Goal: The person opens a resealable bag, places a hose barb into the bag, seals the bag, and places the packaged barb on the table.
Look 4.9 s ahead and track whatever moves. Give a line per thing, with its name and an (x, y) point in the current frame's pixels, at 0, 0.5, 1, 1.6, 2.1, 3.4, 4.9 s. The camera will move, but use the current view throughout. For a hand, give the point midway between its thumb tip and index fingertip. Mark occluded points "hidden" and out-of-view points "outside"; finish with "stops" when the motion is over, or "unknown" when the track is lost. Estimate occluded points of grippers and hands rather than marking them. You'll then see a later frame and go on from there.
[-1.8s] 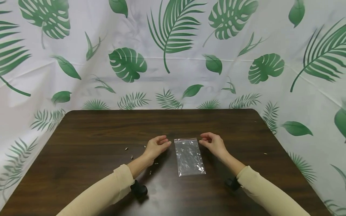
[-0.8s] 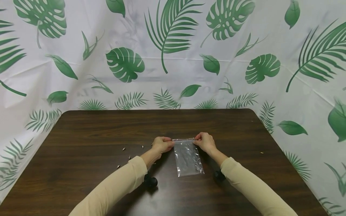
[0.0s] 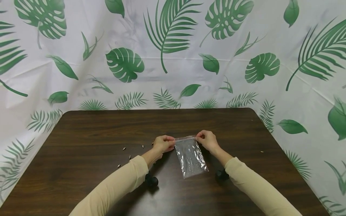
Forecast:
clear resealable plastic bag: (190, 157) (189, 155) (187, 154) (186, 156) (181, 151) (179, 140) (173, 136)
left hand: (177, 141) (178, 138) (177, 136) (181, 135) (179, 129) (187, 132) (186, 136)
right hand: (198, 139) (199, 136) (199, 133) (193, 137) (194, 136) (189, 136) (189, 141)

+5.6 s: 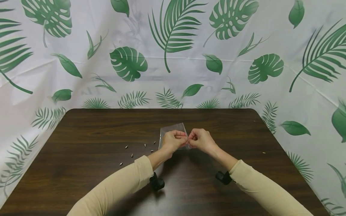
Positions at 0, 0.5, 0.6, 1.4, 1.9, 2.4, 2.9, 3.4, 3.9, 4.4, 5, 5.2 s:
clear resealable plastic bag: (175, 135) (176, 135) (174, 136) (181, 142) (180, 147) (182, 147) (183, 146) (183, 146) (184, 143) (183, 142) stops
left hand: (189, 137) (188, 138) (187, 138) (188, 136) (186, 137) (184, 136) (187, 137) (185, 136) (182, 135) (182, 134) stops
right hand: (191, 141) (191, 141) (192, 141) (190, 140) (192, 139) (194, 138) (190, 138) (192, 138) (196, 136) (192, 133) (189, 129) (188, 131)

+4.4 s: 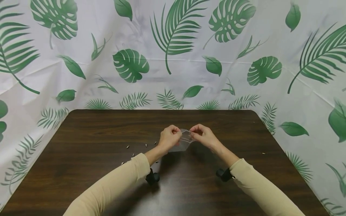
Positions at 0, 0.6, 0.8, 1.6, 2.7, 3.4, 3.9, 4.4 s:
clear resealable plastic bag: (183, 141) (182, 140) (182, 140) (184, 136) (189, 132) (187, 134) (183, 135) (182, 136)
left hand: (182, 133) (180, 132) (180, 131) (182, 127) (138, 130) (129, 142) (129, 144) (129, 145)
right hand: (192, 133) (189, 129) (188, 131) (184, 132) (187, 129) (186, 132) (181, 135) (180, 135)

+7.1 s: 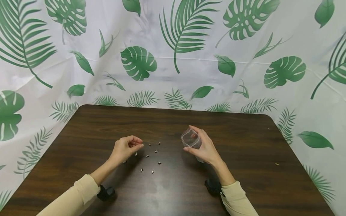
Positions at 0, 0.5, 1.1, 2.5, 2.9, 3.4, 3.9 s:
small metal hose barb: (125, 162) (125, 162) (126, 161) (156, 140) (181, 135) (193, 137) hidden
left hand: (144, 144) (130, 155) (128, 161) (157, 141) (181, 136) (193, 136) (172, 135)

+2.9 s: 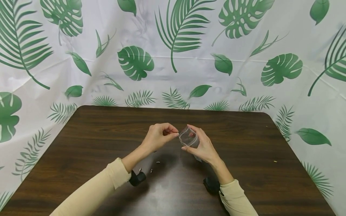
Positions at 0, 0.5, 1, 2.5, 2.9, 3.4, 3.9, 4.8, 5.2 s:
small metal hose barb: (178, 134) (190, 135) hidden hidden hidden hidden hidden hidden hidden
small metal hose barb: (134, 154) (134, 154) hidden (135, 153) (138, 150) (165, 137) (187, 135) hidden hidden
left hand: (179, 134) (190, 134) (169, 134) (137, 154) (139, 151) (166, 138) (187, 135) (159, 146) (145, 160)

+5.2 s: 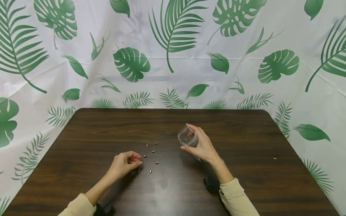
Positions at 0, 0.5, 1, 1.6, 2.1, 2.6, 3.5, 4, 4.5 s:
small metal hose barb: (139, 170) (139, 170) (139, 169) (142, 165) (169, 138) (185, 135) hidden hidden hidden
left hand: (143, 161) (141, 168) (141, 170) (143, 164) (169, 139) (186, 135) (155, 145) (147, 155) (146, 157)

